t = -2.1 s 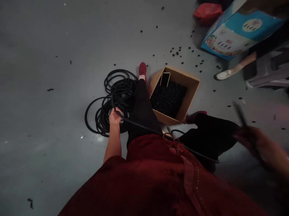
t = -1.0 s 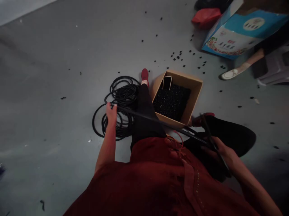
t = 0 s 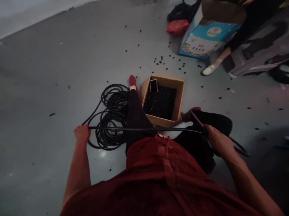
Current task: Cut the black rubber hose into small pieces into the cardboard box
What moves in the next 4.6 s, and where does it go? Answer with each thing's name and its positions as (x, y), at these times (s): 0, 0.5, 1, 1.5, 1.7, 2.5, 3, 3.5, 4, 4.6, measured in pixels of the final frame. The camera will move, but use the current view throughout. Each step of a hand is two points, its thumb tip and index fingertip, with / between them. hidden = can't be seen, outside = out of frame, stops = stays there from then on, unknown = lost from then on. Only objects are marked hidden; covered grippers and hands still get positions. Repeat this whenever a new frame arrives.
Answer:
long black rubber hose: (113, 119) (114, 117) (117, 115) (121, 114) (122, 113) (133, 97) (147, 76) (151, 68) (150, 75) (154, 74)
large black scissors: (202, 126) (175, 122) (190, 120) (168, 118) (177, 116) (179, 98) (189, 86) (191, 85) (189, 87) (186, 89)
left hand: (97, 127)/(97, 125) (158, 132)/(159, 128) (104, 122)/(104, 118) (163, 128)/(162, 125) (151, 129)/(151, 128) (180, 104)/(179, 103) (178, 82)/(178, 83) (163, 70)/(162, 73) (177, 76)/(177, 75) (179, 78)/(179, 81)
right hand: (204, 133)/(200, 129) (184, 131)/(181, 125) (197, 127)/(193, 123) (177, 122)/(174, 120) (186, 120)/(181, 117) (182, 99)/(179, 99) (185, 86)/(185, 84) (187, 84)/(188, 83) (185, 86)/(186, 85) (182, 89)/(183, 87)

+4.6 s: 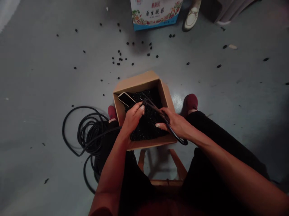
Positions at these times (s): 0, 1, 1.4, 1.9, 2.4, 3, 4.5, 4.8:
long black rubber hose: (90, 138) (96, 137) (97, 136) (96, 136) (96, 136) (97, 136) stops
large black scissors: (163, 118) (162, 120) (163, 121) (161, 121) (159, 122) (160, 126) (158, 121) (159, 121)
left hand: (143, 106)/(147, 104) (149, 111)/(152, 111) (149, 111)/(152, 111) (149, 112)/(151, 114) (148, 113)/(150, 116) (149, 117)/(148, 121) (146, 110)/(148, 108) (147, 112)/(149, 110)
right hand: (156, 124)/(158, 112) (154, 126)/(156, 115) (157, 123)/(157, 117) (158, 123)/(157, 119) (158, 126)/(157, 122) (158, 128)/(157, 128) (152, 124)/(155, 115) (153, 124)/(155, 115)

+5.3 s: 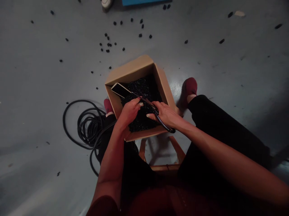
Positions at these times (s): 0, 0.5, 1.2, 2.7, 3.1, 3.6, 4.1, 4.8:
large black scissors: (154, 111) (155, 111) (156, 110) (157, 115) (159, 104) (154, 107) (153, 110) (155, 111)
left hand: (142, 103)/(144, 105) (143, 104)/(145, 108) (144, 103)/(143, 110) (144, 106)/(143, 113) (138, 101)/(139, 94) (137, 99)/(139, 94) (139, 101)/(142, 98) (142, 104)/(142, 110)
right hand: (148, 115)/(151, 106) (150, 112)/(152, 107) (152, 113)/(154, 107) (151, 116)/(154, 117) (150, 106)/(153, 106) (147, 112)/(150, 106) (147, 114)/(150, 106) (150, 113)/(152, 108)

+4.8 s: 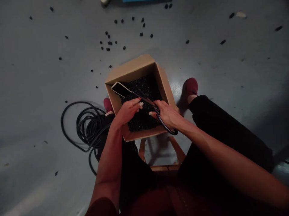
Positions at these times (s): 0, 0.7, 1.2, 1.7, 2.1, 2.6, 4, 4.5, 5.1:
large black scissors: (156, 110) (156, 109) (156, 110) (157, 112) (154, 114) (154, 116) (153, 109) stops
left hand: (143, 103)/(142, 109) (143, 104)/(142, 100) (142, 104)/(144, 105) (140, 107)/(142, 107) (143, 108)/(141, 114) (139, 106)/(140, 109) (135, 100)/(138, 93) (138, 103)/(141, 96) (138, 104)/(143, 99)
right hand: (151, 113)/(152, 107) (152, 111)/(155, 107) (150, 114)/(152, 106) (151, 115)/(153, 110) (151, 117)/(154, 116) (148, 117)/(151, 120) (147, 111)/(150, 105) (146, 114)/(150, 105) (150, 112)/(151, 108)

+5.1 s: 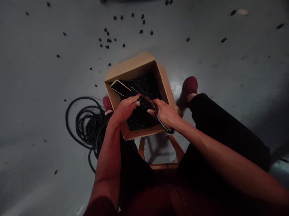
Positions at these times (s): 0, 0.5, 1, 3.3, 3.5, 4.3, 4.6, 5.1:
long black rubber hose: (89, 128) (89, 128) (89, 128) (84, 153) (84, 155) (75, 154) (72, 147) (76, 142)
large black scissors: (154, 109) (155, 109) (155, 109) hidden hidden (148, 107) (151, 96) (150, 96)
left hand: (138, 102)/(143, 97) (142, 101)/(142, 108) (142, 101)/(142, 100) (142, 99)/(147, 95) (140, 103)/(147, 103) (124, 93)/(125, 87) (121, 92)/(124, 83) (126, 91)/(127, 84)

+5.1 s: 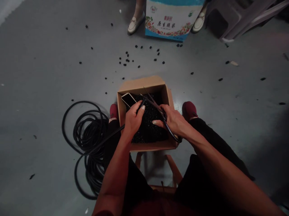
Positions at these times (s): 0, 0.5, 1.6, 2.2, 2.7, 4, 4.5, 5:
long black rubber hose: (92, 144) (93, 142) (96, 139) (98, 138) (98, 138) (95, 137) (37, 195) outside
large black scissors: (163, 115) (162, 117) (162, 119) (162, 119) (161, 121) (165, 120) (186, 154) outside
left hand: (143, 107)/(144, 101) (144, 108)/(148, 104) (147, 111)/(151, 108) (148, 112)/(151, 110) (147, 112)/(150, 113) (151, 117)/(153, 118) (135, 148)/(137, 140) outside
right hand: (153, 121)/(157, 109) (152, 123)/(156, 112) (152, 126)/(157, 114) (154, 125)/(157, 116) (155, 121)/(157, 118) (161, 121)/(164, 121) (173, 154)/(173, 141) outside

